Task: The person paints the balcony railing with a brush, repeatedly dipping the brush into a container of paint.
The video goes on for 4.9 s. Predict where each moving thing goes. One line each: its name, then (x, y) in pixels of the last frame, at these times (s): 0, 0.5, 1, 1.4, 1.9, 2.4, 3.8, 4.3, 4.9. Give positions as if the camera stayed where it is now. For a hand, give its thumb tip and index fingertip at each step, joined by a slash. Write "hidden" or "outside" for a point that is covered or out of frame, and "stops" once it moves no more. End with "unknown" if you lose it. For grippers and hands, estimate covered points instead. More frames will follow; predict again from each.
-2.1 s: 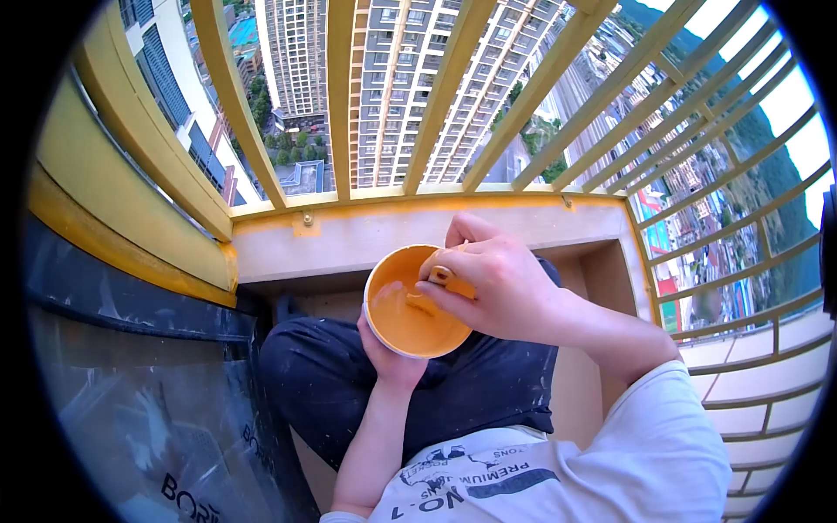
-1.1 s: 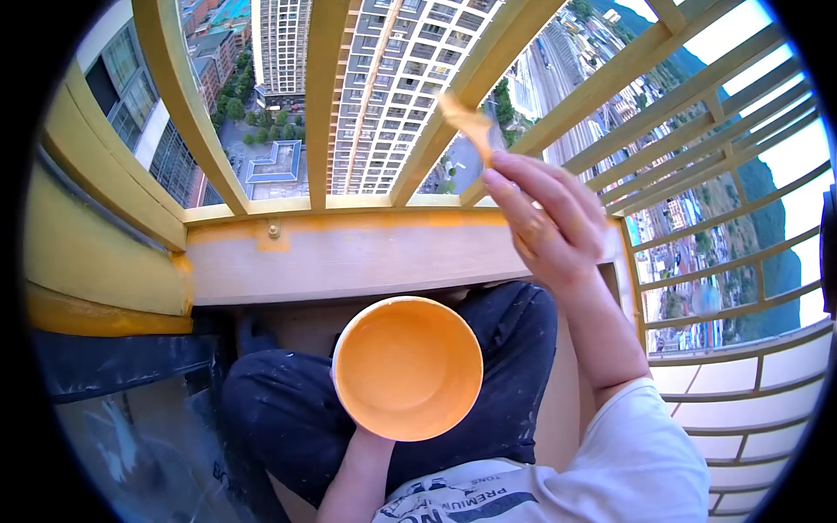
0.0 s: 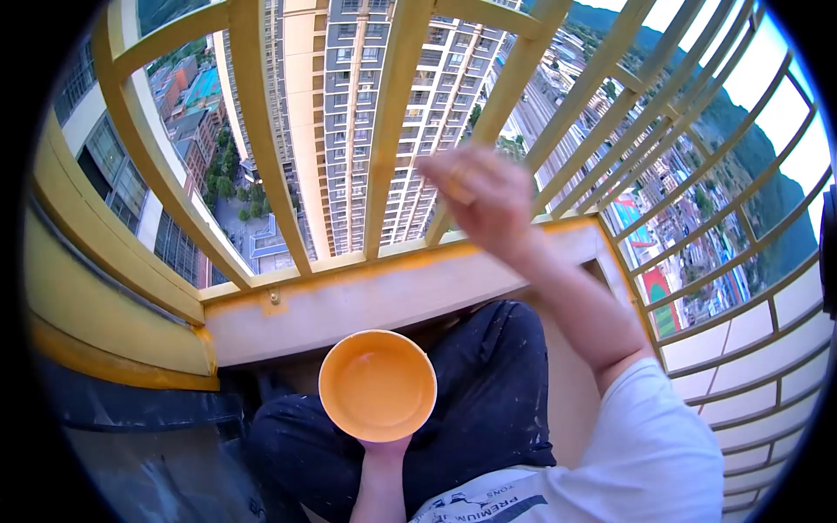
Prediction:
round tub of yellow paint: (378, 386) (372, 384) (374, 382) (381, 382) (384, 386) (408, 391) (387, 396) stops
small paintbrush: (418, 173) (401, 215) (393, 226) (360, 5) (356, 175) (360, 245) (355, 274) (335, 277) (342, 267)
right hand: (430, 176)/(417, 160) (418, 238)/(396, 215) (412, 251)/(389, 229) (358, 56)/(385, 40) outside (368, 252)/(359, 247) (371, 294)/(353, 280) (357, 301)/(336, 288) (359, 284)/(342, 276)

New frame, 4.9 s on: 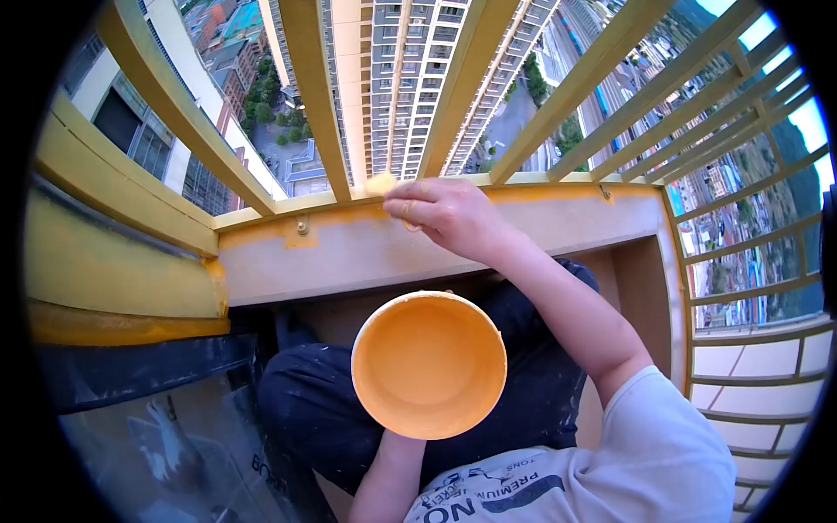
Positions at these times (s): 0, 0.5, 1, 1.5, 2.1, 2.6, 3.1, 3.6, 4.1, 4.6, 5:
round tub of yellow paint: (429, 365) (433, 364) (429, 363) (416, 373) (420, 378) (438, 383) (441, 376) (411, 382) (385, 397) (399, 392) (413, 373)
small paintbrush: (391, 197) (381, 205) (392, 206) (406, 202) (408, 203) (414, 170) (409, 217) (436, 202) (383, 212) (394, 217) (489, 229)
left hand: (370, 345)/(418, 294) (371, 344)/(413, 298) (371, 344)/(417, 297) (370, 338)/(423, 295) (362, 339)/(416, 294) (378, 342)/(421, 295) (381, 342)/(424, 299) (354, 363)/(400, 317) (349, 386)/(383, 336) (343, 387)/(385, 344) (345, 384)/(368, 348)
right hand: (410, 220)/(390, 209) (398, 225)/(382, 215) (403, 238)/(387, 224) (415, 245)/(400, 219) (414, 240)/(401, 219) (408, 173)/(417, 177) (415, 223)/(405, 214) (449, 228)/(434, 210) (400, 233)/(383, 218) (406, 230)/(395, 221) (548, 218)/(530, 198)

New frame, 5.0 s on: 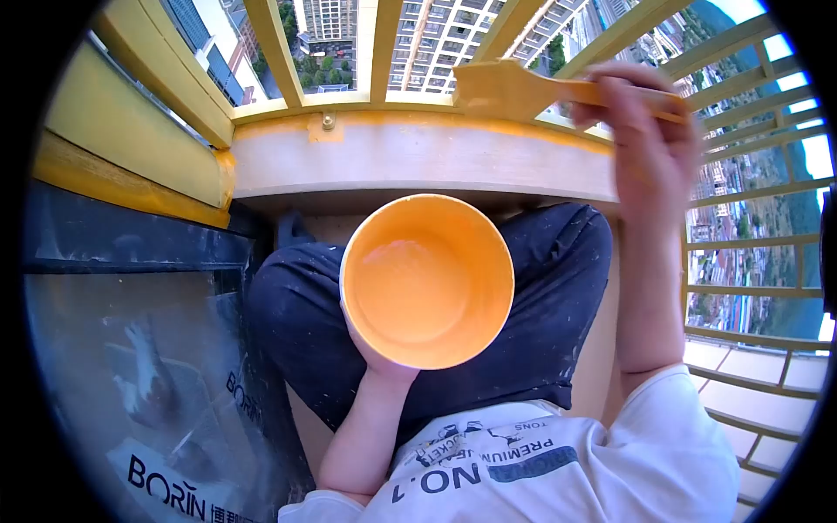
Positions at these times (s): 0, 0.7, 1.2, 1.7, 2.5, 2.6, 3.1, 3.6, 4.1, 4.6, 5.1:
round tub of yellow paint: (426, 281) (432, 287) (436, 291) (442, 303) (414, 297) (414, 297) (417, 292) (437, 299) (445, 298) (449, 297) (451, 304)
small paintbrush: (556, 92) (467, 224) (386, 113) (397, 108) (470, 106) (518, 113) (547, 120) (406, 109) (321, 115) (305, 108) (334, 106)
right hand: (612, 88)/(595, 71) (489, 247)/(484, 234) (398, 125)/(391, 115) (412, 130)/(401, 115) (488, 126)/(471, 106) (528, 131)/(515, 111) (557, 133)/(549, 118) (419, 127)/(407, 116) (344, 132)/(327, 119) (316, 127)/(304, 120) (349, 122)/(335, 107)

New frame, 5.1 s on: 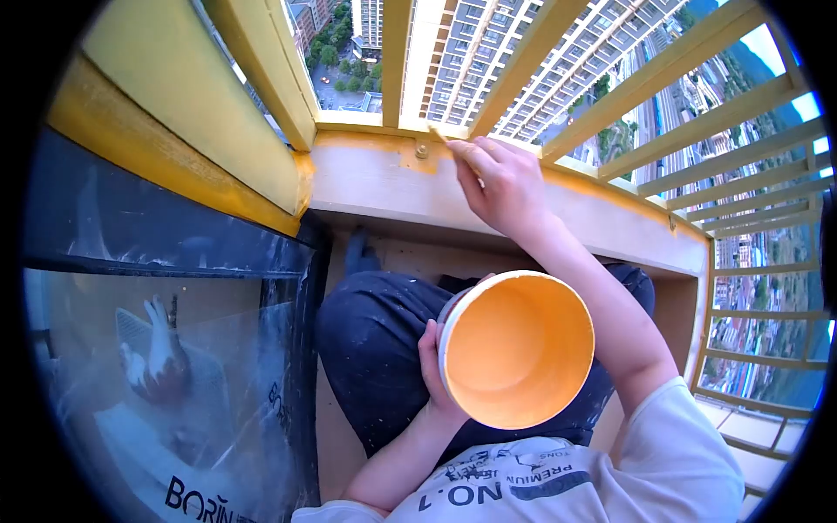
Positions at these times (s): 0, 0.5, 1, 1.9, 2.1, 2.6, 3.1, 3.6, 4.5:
round tub of yellow paint: (515, 350) (510, 350) (503, 348) (508, 324) (515, 329) (516, 343) stops
small paintbrush: (446, 143) (470, 145) (447, 150) (573, 335) (573, 322) (468, 144) stops
left hand: (435, 325)/(482, 303) (431, 306)/(495, 279) (439, 309)/(495, 284) (429, 326)/(469, 285) (430, 329)/(475, 288) (431, 323)/(476, 296) (428, 314)/(484, 277) (426, 320)/(480, 283) (430, 313)/(485, 278)
right hand: (457, 163)/(448, 145) (486, 159)/(476, 149) (461, 161)/(451, 151) (594, 354)/(587, 340) (597, 354)/(590, 340) (480, 152)/(474, 138) (474, 149)/(469, 138) (469, 153)/(467, 147) (468, 145)/(465, 138)

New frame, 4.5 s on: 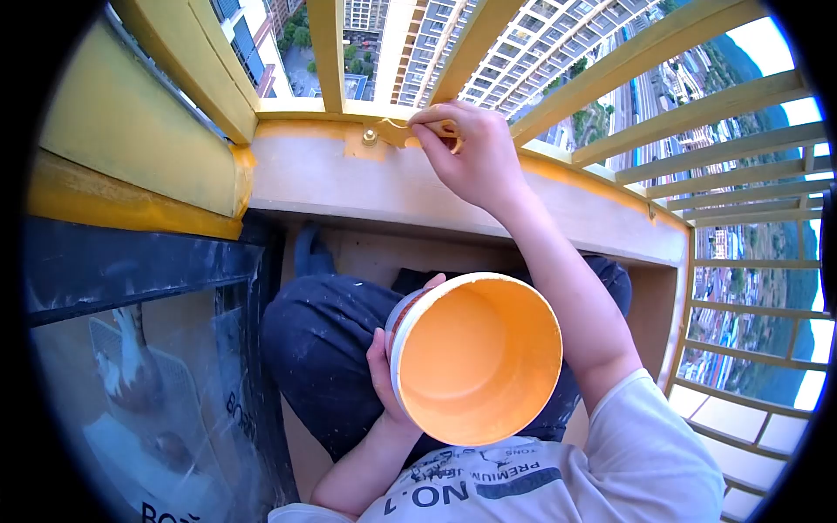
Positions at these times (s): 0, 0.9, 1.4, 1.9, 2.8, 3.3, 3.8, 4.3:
small paintbrush: (411, 132) (385, 100) (403, 116) (383, 113) (342, 100) (368, 113) (387, 120) (388, 116)
right hand: (417, 130)/(413, 123) (380, 104)/(376, 103) (405, 110)/(403, 111) (387, 98)/(385, 95) (316, 97)/(342, 94) (352, 101)/(372, 104) (378, 113)/(389, 109) (387, 119)/(385, 114)

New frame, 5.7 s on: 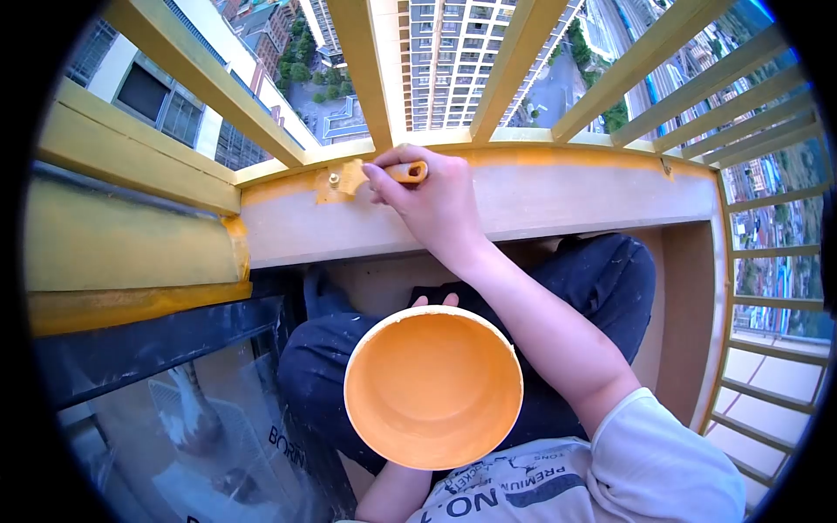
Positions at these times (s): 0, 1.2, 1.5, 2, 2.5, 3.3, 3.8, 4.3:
round tub of yellow paint: (433, 387) (441, 379) (447, 377) (445, 375) (443, 373) (477, 354) (466, 347) (438, 370)
small paintbrush: (373, 174) (370, 172) (362, 164) (321, 165) (323, 161) (326, 176) (358, 153) (394, 172)
left hand: (368, 348)/(416, 299) (371, 353)/(432, 306) (362, 366)/(412, 313) unknown
right hand: (367, 175)/(376, 171) (366, 175)/(357, 163) (347, 161)/(352, 153) (313, 165)/(326, 163) (303, 178)/(332, 174) (313, 176)/(315, 169) (348, 148)/(350, 145) (416, 200)/(391, 179)

